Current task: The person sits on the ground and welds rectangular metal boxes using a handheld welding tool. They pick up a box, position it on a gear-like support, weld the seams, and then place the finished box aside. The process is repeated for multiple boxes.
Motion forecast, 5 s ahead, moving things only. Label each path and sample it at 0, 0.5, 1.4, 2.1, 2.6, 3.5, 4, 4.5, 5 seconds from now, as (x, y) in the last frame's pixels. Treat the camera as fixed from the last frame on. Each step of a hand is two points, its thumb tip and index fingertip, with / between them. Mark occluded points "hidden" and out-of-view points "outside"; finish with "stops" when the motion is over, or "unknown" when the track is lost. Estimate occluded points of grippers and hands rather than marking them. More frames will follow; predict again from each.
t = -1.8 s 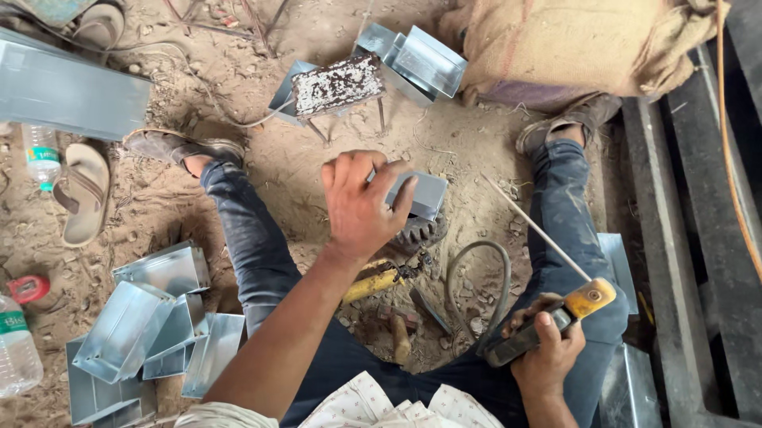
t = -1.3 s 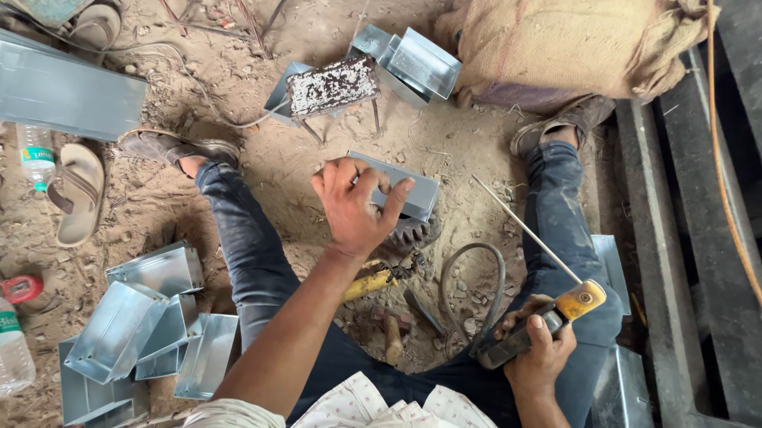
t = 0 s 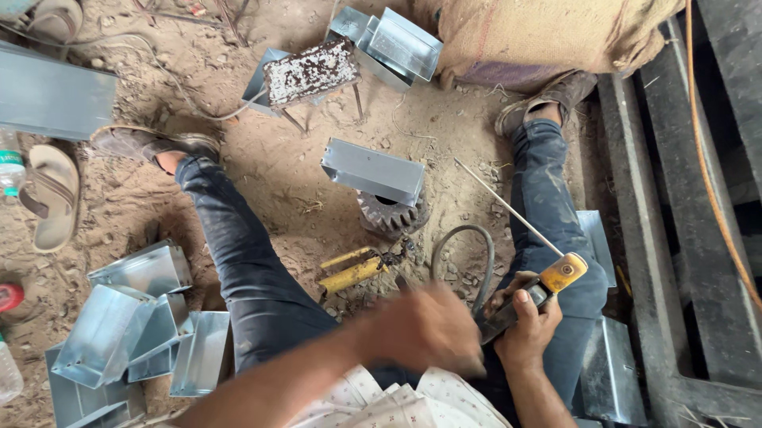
yellow and black welding electrode holder with rod: (542, 289) (527, 291) (530, 310) (499, 313) (525, 300) (461, 217) (478, 214) stops
dark flat metal chisel: (413, 296) (413, 296) (413, 296) (413, 296) (413, 296) (413, 296) (406, 288) (400, 282) (402, 278)
left hand: (466, 349)/(458, 335) (369, 228)/(359, 174) (357, 220)/(366, 177) (364, 222)/(367, 175) (365, 217)/(369, 177) (360, 242)/(359, 231) (348, 260)/(344, 248) (367, 164)/(375, 157) (374, 154)/(380, 149)
right hand: (519, 294)/(522, 278) (501, 295)/(512, 283) (497, 314)/(515, 303) (471, 317)/(490, 308) (499, 297)/(512, 289) (462, 211)/(470, 207) (394, 279)/(411, 295) (406, 306)/(412, 288) (410, 290)/(410, 288)

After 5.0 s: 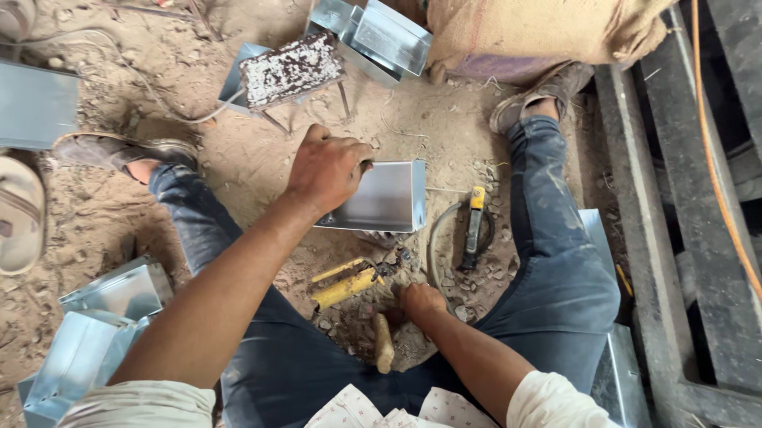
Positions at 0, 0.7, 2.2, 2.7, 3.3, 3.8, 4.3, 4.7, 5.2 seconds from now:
rectangular galvanized metal box: (371, 196) (374, 189) (382, 196) (383, 193) (404, 206) (389, 180) (370, 181) (361, 185) (361, 185)
yellow and black welding electrode holder with rod: (474, 224) (474, 224) (474, 224) (474, 224) (474, 224) (479, 221) (478, 215) (520, 187) (519, 236)
dark flat metal chisel: (397, 290) (397, 285) (414, 232) (402, 290) (411, 300) stops
left hand: (363, 164)/(369, 159) (361, 181)/(359, 181) (382, 213)/(384, 166) (372, 215)/(385, 169) (376, 219)/(381, 165) (369, 199)/(381, 152) (366, 205)/(373, 159) (367, 236)/(363, 208) (376, 288)/(337, 164)
right hand: (407, 299)/(407, 298) (406, 301)/(415, 283) (414, 241)/(408, 242) (419, 305)/(412, 292) (487, 215)/(505, 206) (479, 218)/(485, 229) (471, 217)/(472, 224) (511, 196)/(512, 203) (534, 233)/(524, 225)

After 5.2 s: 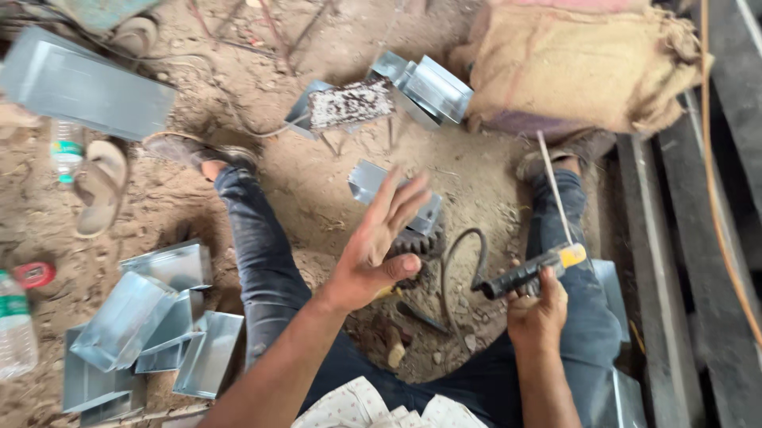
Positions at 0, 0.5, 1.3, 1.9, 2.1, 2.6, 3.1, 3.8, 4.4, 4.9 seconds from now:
yellow and black welding electrode holder with rod: (542, 267) (533, 276) (526, 273) (540, 282) (564, 305) (523, 359) stops
left hand: (422, 267)/(402, 169) (418, 263)/(399, 215) (411, 288)/(400, 249) (406, 286)/(399, 244) (398, 271)/(395, 223) (400, 245)/(404, 197) (397, 246)/(402, 196) stops
right hand: (556, 270)/(547, 263) (573, 283)/(528, 263) (563, 276)/(525, 260) (550, 282)/(522, 273) (536, 316)/(545, 299) (476, 364)/(515, 352) (473, 361)/(515, 346) stops

